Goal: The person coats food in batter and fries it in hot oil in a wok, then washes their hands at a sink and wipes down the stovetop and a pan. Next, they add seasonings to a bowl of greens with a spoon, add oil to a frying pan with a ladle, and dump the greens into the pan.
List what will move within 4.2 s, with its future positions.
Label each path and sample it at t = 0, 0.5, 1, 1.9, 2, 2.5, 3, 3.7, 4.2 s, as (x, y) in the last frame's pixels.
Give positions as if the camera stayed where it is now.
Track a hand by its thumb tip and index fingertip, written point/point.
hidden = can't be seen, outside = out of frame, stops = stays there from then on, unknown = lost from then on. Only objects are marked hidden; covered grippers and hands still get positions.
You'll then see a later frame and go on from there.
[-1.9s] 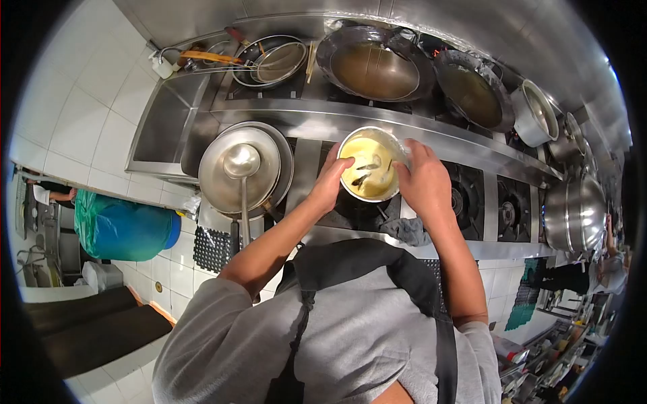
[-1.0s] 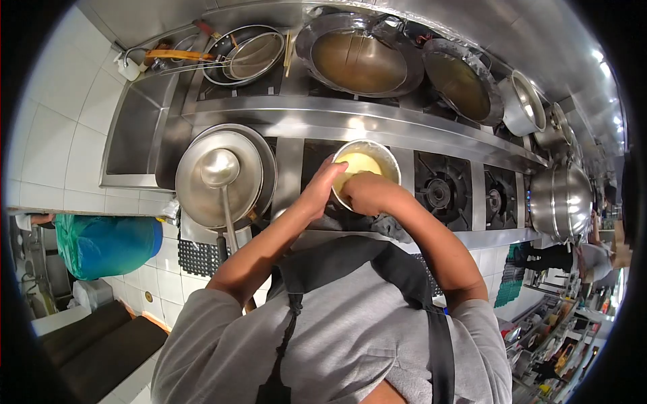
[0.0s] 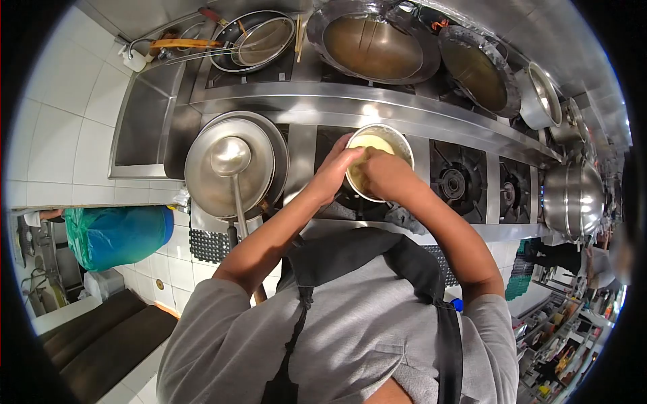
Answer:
metal batter bowl: (379, 163) (379, 158) (383, 159) (386, 156) (386, 160) (388, 149) (389, 112) (387, 94) (387, 93)
battered shrimp: hidden hidden hidden hidden hidden hidden (386, 101) (386, 58) (388, 9)
left hand: (361, 149)/(359, 136) (359, 147)/(357, 135) (364, 150)/(355, 133) (368, 148)/(356, 134) (369, 150)/(357, 136) (368, 137)/(368, 128) (362, 94)/(373, 99) (358, 74)/(371, 86) (361, 82)/(369, 88)
right hand: (371, 180)/(364, 166) (369, 173)/(368, 157) (372, 168)/(368, 154) (371, 161)/(370, 156) (371, 168)/(373, 164) (381, 160)/(379, 153) (405, 87)/(398, 76) (407, 42)/(394, 37) outside

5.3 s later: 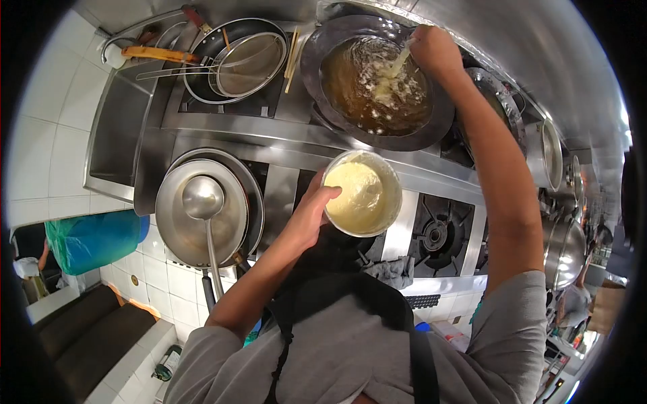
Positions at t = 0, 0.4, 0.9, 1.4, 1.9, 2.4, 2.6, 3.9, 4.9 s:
metal batter bowl: (361, 193) (336, 214) (317, 211) (335, 211) (366, 216) (379, 233) (376, 234) (366, 221) (366, 199)
battered shrimp: (398, 64) (382, 61) (363, 60) (347, 59) stops
left hand: (336, 189)/(342, 174) (311, 213)/(310, 191) (292, 213)/(292, 188) (309, 211)/(307, 186) (351, 215)/(338, 179) (363, 231)/(354, 192) (357, 230)/(348, 193) (349, 216)/(341, 184) (348, 196)/(348, 175)
right hand: (415, 42)/(416, 39) (357, 50)/(361, 48) (318, 49)/(326, 49) (377, 29)/(371, 34) (370, 219)/(369, 213) (358, 229)/(358, 214) (349, 233)/(350, 221) (368, 218)/(368, 208) (393, 206)/(391, 197)

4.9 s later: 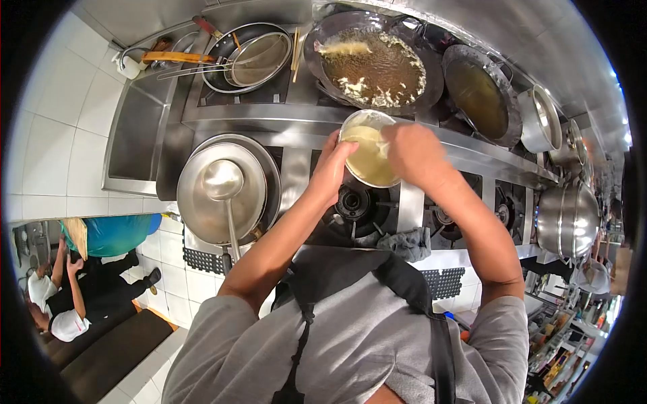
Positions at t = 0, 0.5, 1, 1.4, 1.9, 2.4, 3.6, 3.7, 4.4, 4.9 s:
metal batter bowl: (371, 148) (380, 138) (374, 130) (373, 135) (364, 148) (365, 147) (396, 199) (398, 201) (393, 198) (420, 204)
battered shrimp: (383, 147) (399, 111) (397, 47) (387, 49) (376, 51) (366, 53) (348, 72) stops
left hand: (355, 143)/(354, 132) (359, 133)/(361, 127) (350, 123)/(353, 118) (350, 130)/(342, 122) (346, 144)/(337, 134) (344, 142)/(337, 135) (382, 190)/(372, 166) (385, 192)/(374, 168) (371, 191)/(368, 178) (327, 123)/(327, 123)
right hand: (394, 147)/(392, 142) (422, 97)/(413, 87) (415, 24)/(409, 19) (362, 54)/(364, 51) (329, 61)/(332, 60) (316, 62)/(321, 64) (368, 201)/(369, 191) (372, 202)/(374, 193) (381, 204)/(390, 188) (416, 212)/(420, 199)

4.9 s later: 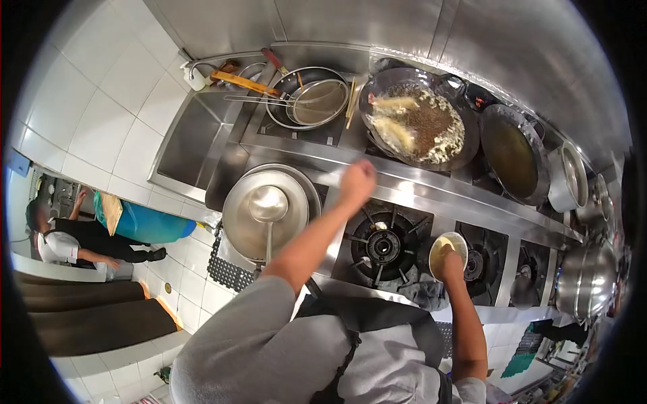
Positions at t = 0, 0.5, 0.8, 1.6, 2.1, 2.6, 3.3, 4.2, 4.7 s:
metal batter bowl: (445, 257) (446, 256) (444, 258) (445, 256) (447, 256) (447, 257) (445, 259) (440, 212) (436, 190)
battered shrimp: hidden hidden hidden hidden hidden hidden hidden (448, 197) (445, 162)
wooden chopstick: (299, 79) (299, 79) (299, 78) (383, 101) (404, 104) (372, 73) (298, 100) stops
left hand: (372, 170)/(372, 170) (339, 125)/(334, 129) (301, 80)/(289, 86) (378, 89)/(379, 89) (411, 97)/(410, 95) (378, 74)/(379, 70) (427, 249)/(417, 242) (424, 215)/(415, 213) (418, 194)/(409, 192)
right hand: (440, 263)/(446, 251) (442, 260)/(445, 259) (441, 261)/(445, 260) (444, 262)/(447, 262) (445, 262)/(449, 261) (445, 263)/(448, 260) (443, 256)/(444, 256) (462, 200)/(458, 191) (470, 144)/(465, 137)

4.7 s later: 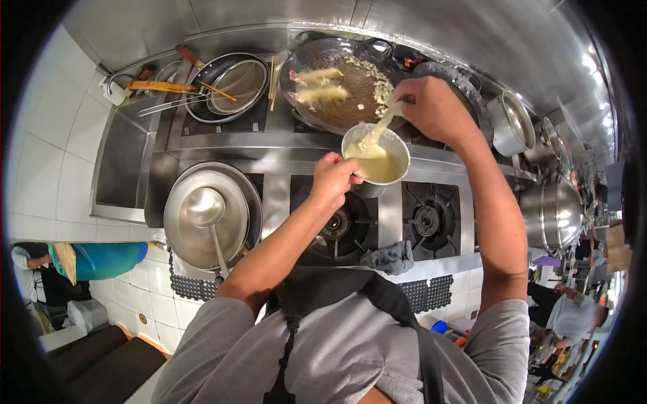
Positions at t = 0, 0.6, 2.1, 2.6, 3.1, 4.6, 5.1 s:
metal batter bowl: (375, 157) (369, 153) (372, 188) (388, 211) (394, 221) (365, 47) (315, 39)
battered shrimp: (380, 126) (371, 92) (357, 104) (341, 108) stops
left hand: (357, 164)/(347, 164) (351, 161)/(341, 163) (357, 192)/(349, 193) (374, 213)/(368, 212) (381, 226)/(373, 224) (342, 50)/(330, 51) (302, 35)/(295, 35)
right hand: (406, 104)/(399, 98) (378, 74)/(378, 74) (322, 113)/(327, 117) (387, 207)/(390, 207) (384, 226)/(387, 221) (352, 70)/(351, 45) (326, 35)/(326, 34)

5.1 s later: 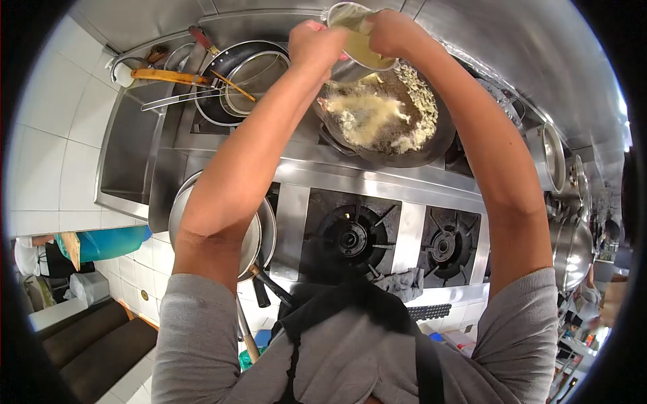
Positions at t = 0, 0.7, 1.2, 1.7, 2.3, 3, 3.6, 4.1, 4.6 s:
metal batter bowl: (359, 42) (300, 43) (297, 46) (330, 44) (305, 51) (296, 55) (364, 70) (317, 58) (325, 63)
left hand: (342, 35)/(333, 33) (280, 40)/(269, 41) (276, 46)/(267, 46) (310, 42)/(300, 43) (285, 49)/(277, 48) (276, 53)/(267, 53) (348, 65)/(340, 63) (295, 54)/(287, 53) (304, 60)/(294, 58)
right hand: (373, 38)/(372, 35) (360, 42)/(365, 45) (355, 46)/(359, 48) (331, 61)/(331, 59) (373, 67)/(369, 64) (372, 61)/(367, 59) (378, 75)/(369, 70) (400, 104)/(388, 99) (392, 110)/(383, 110)

